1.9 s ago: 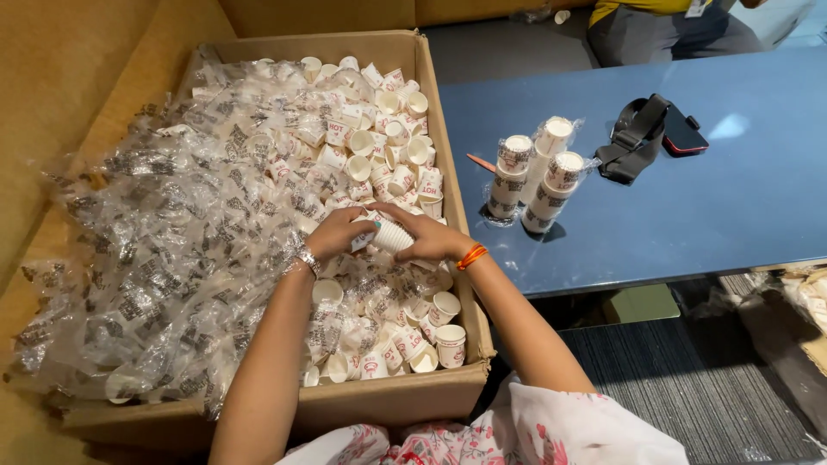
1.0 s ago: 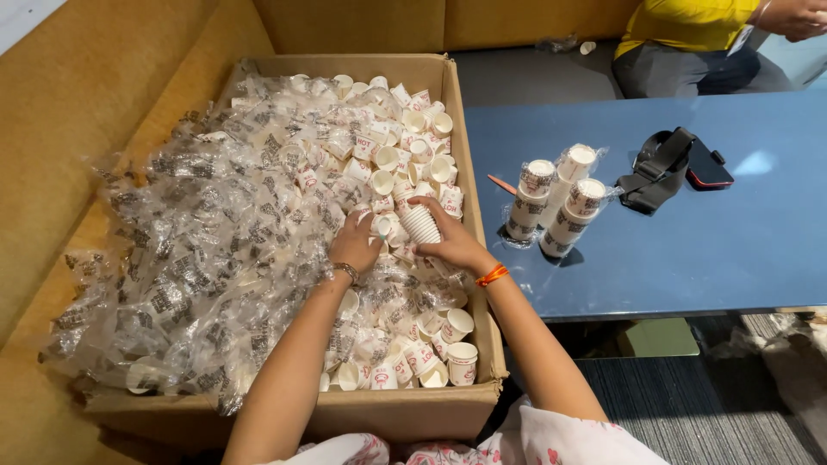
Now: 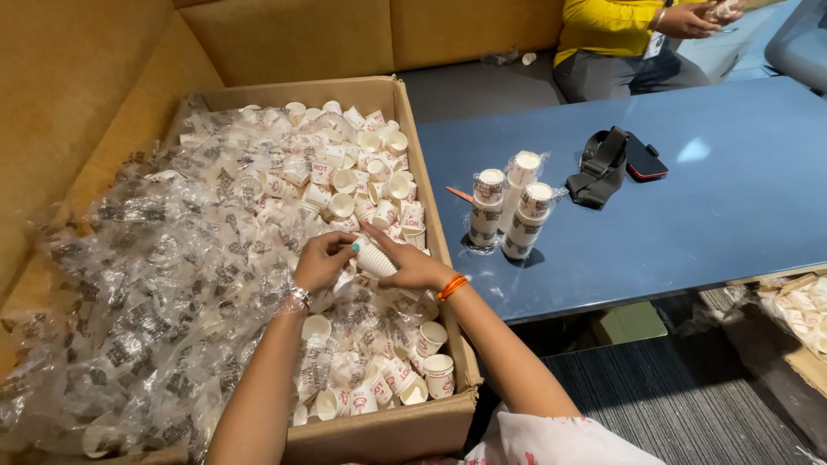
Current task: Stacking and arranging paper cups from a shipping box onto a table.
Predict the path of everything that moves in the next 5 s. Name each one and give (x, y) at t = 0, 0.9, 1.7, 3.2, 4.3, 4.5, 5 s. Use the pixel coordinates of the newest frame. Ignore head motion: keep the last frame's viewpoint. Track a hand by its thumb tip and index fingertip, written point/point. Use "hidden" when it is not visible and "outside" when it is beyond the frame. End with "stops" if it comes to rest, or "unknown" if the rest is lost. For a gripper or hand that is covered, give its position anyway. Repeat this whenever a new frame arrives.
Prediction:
tall stack of paper cups: (375, 258) (362, 273) (377, 269) (521, 260) stops
left hand: (353, 247)/(356, 239) (338, 227)/(335, 219) (344, 251)/(326, 227) (416, 307)/(418, 317) (402, 317)/(398, 287) (393, 322)/(389, 299) (389, 314)/(388, 306)
right hand: (382, 287)/(365, 221) (372, 299)/(345, 243) (378, 291)/(364, 246) (494, 270)/(509, 253) (416, 331)/(413, 320) (415, 335)/(412, 317) (407, 324)/(403, 309)

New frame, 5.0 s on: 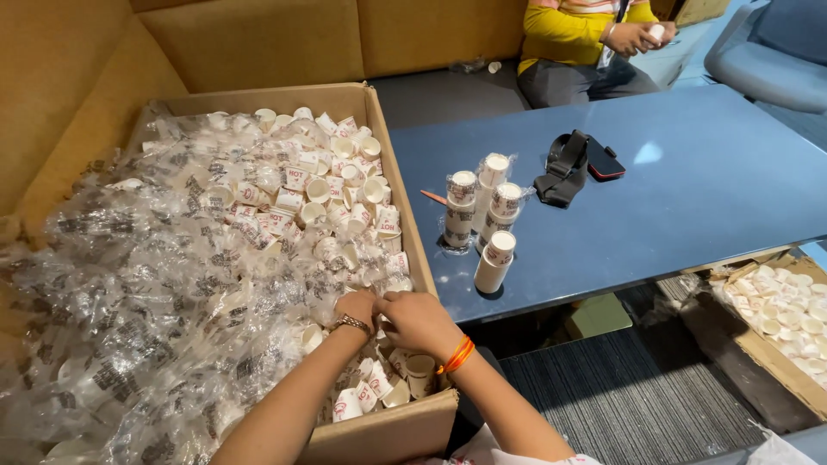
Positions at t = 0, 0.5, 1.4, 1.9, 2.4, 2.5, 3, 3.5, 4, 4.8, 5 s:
short stack of paper cups: hidden (381, 289) (399, 285) (519, 228) (505, 239) stops
left hand: (369, 320)/(367, 312) (374, 282)/(373, 262) (362, 241)/(387, 230) (395, 296)/(390, 283) (392, 302)/(393, 293) (391, 297)/(394, 286) (378, 289)/(373, 263) (407, 343)/(402, 324) (387, 269)/(390, 269) (364, 276)/(364, 268) (354, 254)/(345, 254)
right hand: (386, 329)/(382, 314) (374, 308)/(380, 280) (383, 302)/(403, 264) (495, 238)/(520, 220) (484, 230)/(500, 219) (436, 255)/(445, 247) (385, 321)/(391, 313) (388, 316)/(395, 306) (378, 315)/(386, 275) (384, 310)/(394, 284) (386, 311)/(397, 286)

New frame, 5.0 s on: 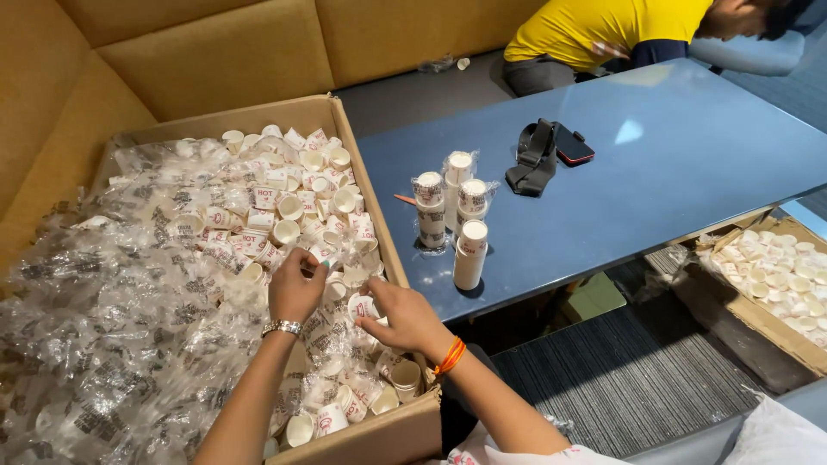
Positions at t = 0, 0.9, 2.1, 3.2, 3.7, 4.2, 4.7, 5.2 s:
short stack of paper cups: (363, 309) (498, 218) (468, 226) stops
clear plastic sleeve: hidden hidden hidden (364, 278) (339, 254) (343, 252) (337, 271) (414, 320)
left hand: (326, 266)/(318, 266) (391, 294)/(392, 287) (392, 347)/(392, 329) (350, 268)/(350, 247) (318, 246)/(281, 206) (292, 238)/(278, 210) (377, 283)/(398, 286) (389, 291)/(390, 291)
right hand: (358, 320)/(369, 294) (468, 226)/(498, 203) (371, 337)/(368, 326) (374, 331)/(372, 324) (379, 304)/(393, 269) (396, 284)/(396, 276) (398, 287)/(400, 281) (401, 295)/(401, 290)

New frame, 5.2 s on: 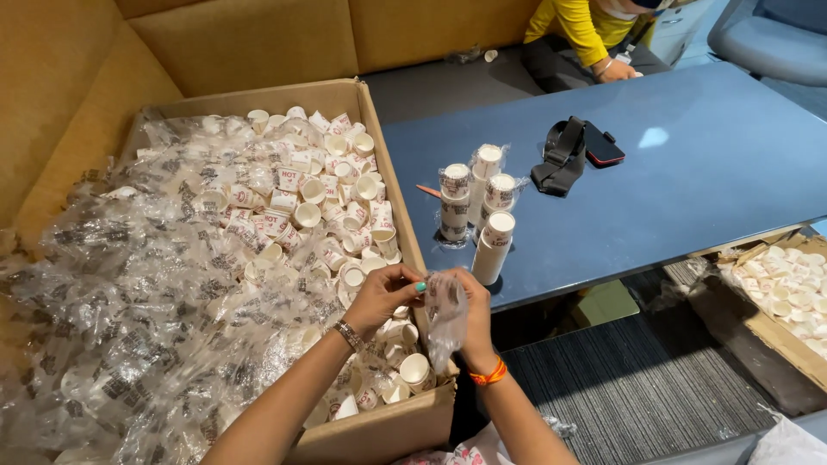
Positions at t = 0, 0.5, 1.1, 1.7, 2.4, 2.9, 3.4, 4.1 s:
tall stack of paper cups: (492, 249) (492, 249) (492, 249) (492, 249) (492, 249) (495, 254) (510, 288) (398, 358)
clear plastic sleeve: (445, 316) (457, 360) (520, 319) (527, 314) (541, 211) (497, 248) (513, 292) (398, 358)
left hand: (419, 285)/(420, 285) (453, 281)/(451, 271) (497, 254)/(494, 243) (490, 239)/(492, 241) (476, 220)/(485, 207) (468, 266)/(472, 258) (476, 251)/(479, 239) (402, 272)/(405, 266)
right hand: (434, 290)/(434, 285) (461, 271)/(459, 264) (507, 243)/(510, 224) (502, 239)/(501, 230) (532, 217)/(531, 213) (512, 271)/(505, 256) (500, 279)/(505, 264) (429, 281)/(422, 285)

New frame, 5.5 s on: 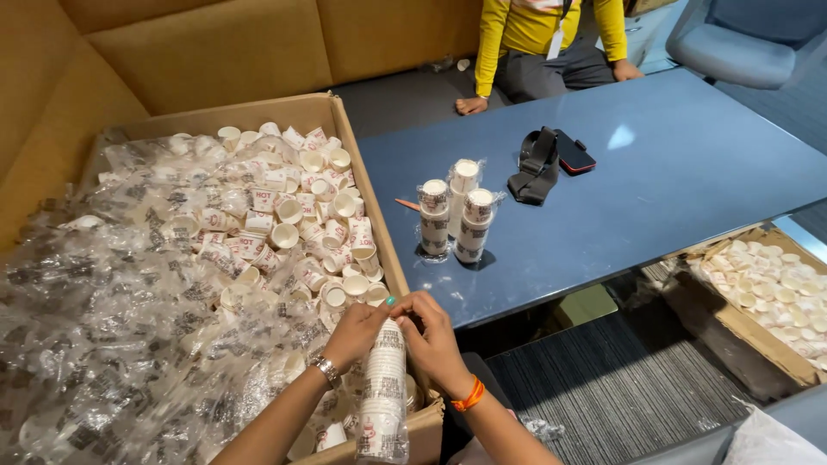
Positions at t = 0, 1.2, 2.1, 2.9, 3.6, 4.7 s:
tall stack of paper cups: (385, 385) (443, 240) (445, 247) stops
clear plastic sleeve: (385, 385) (444, 240) (445, 247) stops
left hand: (389, 306)/(386, 336) (378, 348)/(371, 312) (387, 397)/(410, 370) (349, 300)/(356, 278) (350, 290)/(350, 273) (330, 279)/(348, 277)
right hand: (400, 318)/(398, 313) (437, 274)/(464, 247) (357, 335)/(352, 322) (355, 331)/(343, 288) (351, 315)/(353, 270) (358, 328)/(351, 273)

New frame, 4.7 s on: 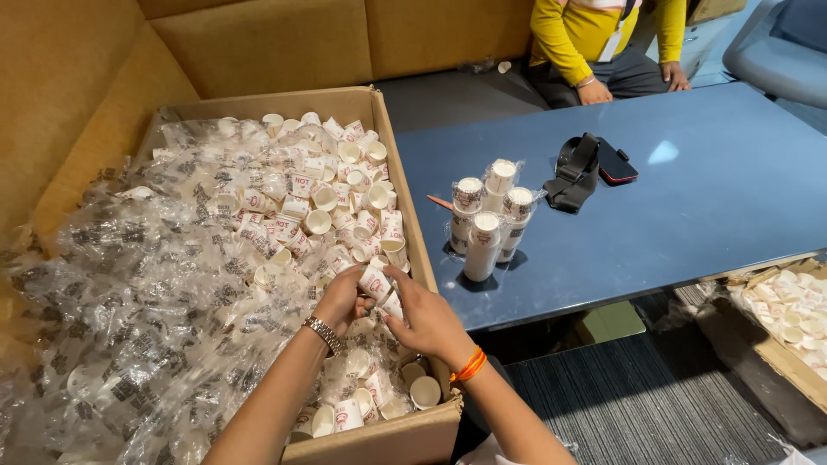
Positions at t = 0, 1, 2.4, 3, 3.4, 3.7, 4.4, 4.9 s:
short stack of paper cups: (382, 289) (383, 324) (392, 305) (383, 306) (384, 309) (383, 307) (386, 306) (388, 298)
left hand: (364, 270)/(381, 269) (369, 310)/(374, 279) (385, 284)/(388, 284) (360, 291)/(358, 278) (358, 316)/(359, 306) (358, 303)/(358, 300) (361, 274)/(355, 265) (372, 281)/(360, 269)
right hand: (390, 319)/(388, 264) (396, 344)/(373, 313) (390, 323)/(387, 270) (385, 324)/(387, 288) (385, 326)/(385, 288) (384, 325)/(386, 288) (383, 320)/(388, 273) (384, 311)/(392, 273)

